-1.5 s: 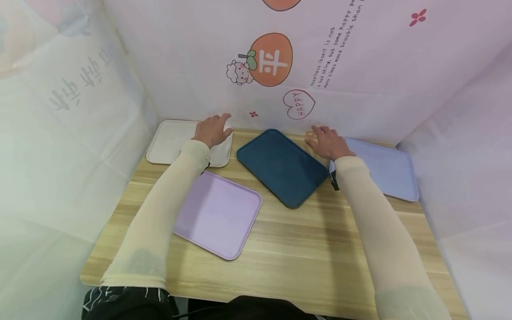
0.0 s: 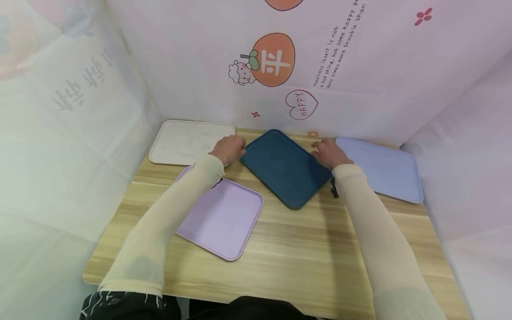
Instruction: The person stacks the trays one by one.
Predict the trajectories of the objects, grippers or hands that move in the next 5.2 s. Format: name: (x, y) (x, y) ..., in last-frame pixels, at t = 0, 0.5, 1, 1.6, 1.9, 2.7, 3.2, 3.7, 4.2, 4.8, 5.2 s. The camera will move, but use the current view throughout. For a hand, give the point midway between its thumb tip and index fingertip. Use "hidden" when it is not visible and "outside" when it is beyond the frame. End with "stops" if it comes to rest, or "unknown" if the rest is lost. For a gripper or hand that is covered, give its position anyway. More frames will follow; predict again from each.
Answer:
left hand: (249, 151) (252, 161) (254, 165) (258, 168) (260, 168) (261, 168) (257, 170) (258, 169) (257, 167) (258, 162) (256, 155)
right hand: (317, 150) (319, 153) (320, 156) (319, 157) (319, 158) (320, 158) (320, 158) (321, 160) (323, 162) (325, 167) (324, 169)

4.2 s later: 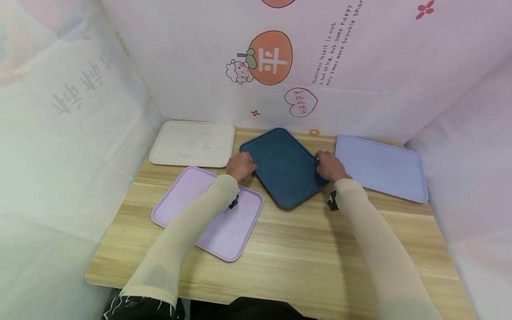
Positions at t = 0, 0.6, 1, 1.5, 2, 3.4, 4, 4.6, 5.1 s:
dark teal tray: (284, 167) (286, 167) (286, 167) (286, 165) (286, 165) (289, 163) (293, 165) stops
left hand: (257, 166) (258, 161) (256, 153) (258, 157) (260, 156) (263, 148) (267, 149) stops
right hand: (324, 161) (325, 165) (325, 168) (323, 171) (324, 173) (324, 163) (329, 165) stops

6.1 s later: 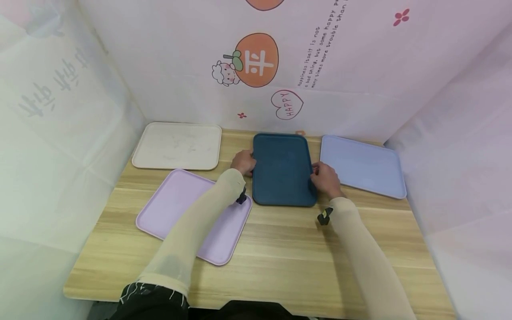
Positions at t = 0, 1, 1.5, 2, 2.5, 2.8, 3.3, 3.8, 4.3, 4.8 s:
left hand: (258, 154) (251, 153) (244, 153) (234, 157) (224, 160) (220, 162) (209, 167) (196, 171) (186, 176) (179, 182)
right hand: (318, 170) (319, 168) (307, 161) (293, 160) (284, 161) (281, 163) (272, 165) (265, 168) (257, 171) (252, 172)

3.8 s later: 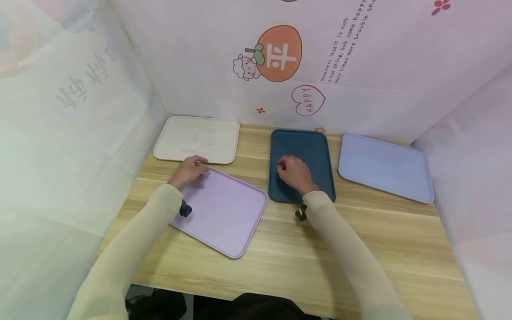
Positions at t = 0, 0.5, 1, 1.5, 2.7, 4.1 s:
left hand: (214, 166) (204, 170) (197, 176) (188, 182) (176, 189) (173, 192)
right hand: (283, 166) (275, 168) (269, 169) (266, 170) (253, 177) (250, 183)

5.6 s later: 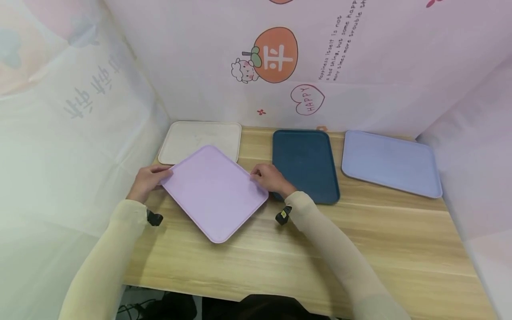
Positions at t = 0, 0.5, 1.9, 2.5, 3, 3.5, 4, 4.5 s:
lilac pink tray: (214, 192) (217, 179) (219, 174) (218, 175) (219, 177) (221, 181) (222, 183) (225, 182)
left hand: (177, 170) (179, 171) (186, 170) (186, 169) (186, 170) (189, 171) (189, 173) (193, 172)

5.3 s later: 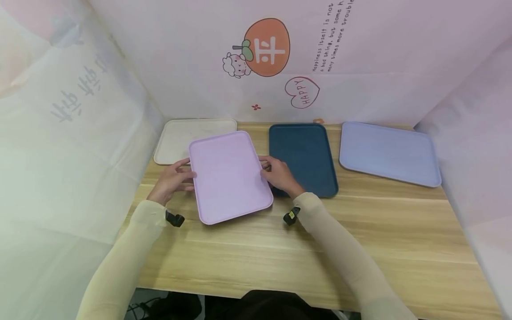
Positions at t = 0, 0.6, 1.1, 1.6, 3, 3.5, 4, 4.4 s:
lilac pink tray: (230, 176) (238, 173) (243, 171) (249, 171) (267, 167) (273, 166) (278, 164) (282, 164)
left hand: (198, 165) (207, 162) (212, 159) (219, 159) (237, 154) (243, 152) (249, 151) (254, 151)
right hand: (265, 164) (273, 163) (278, 162) (284, 162) (302, 161) (308, 160) (314, 160) (318, 161)

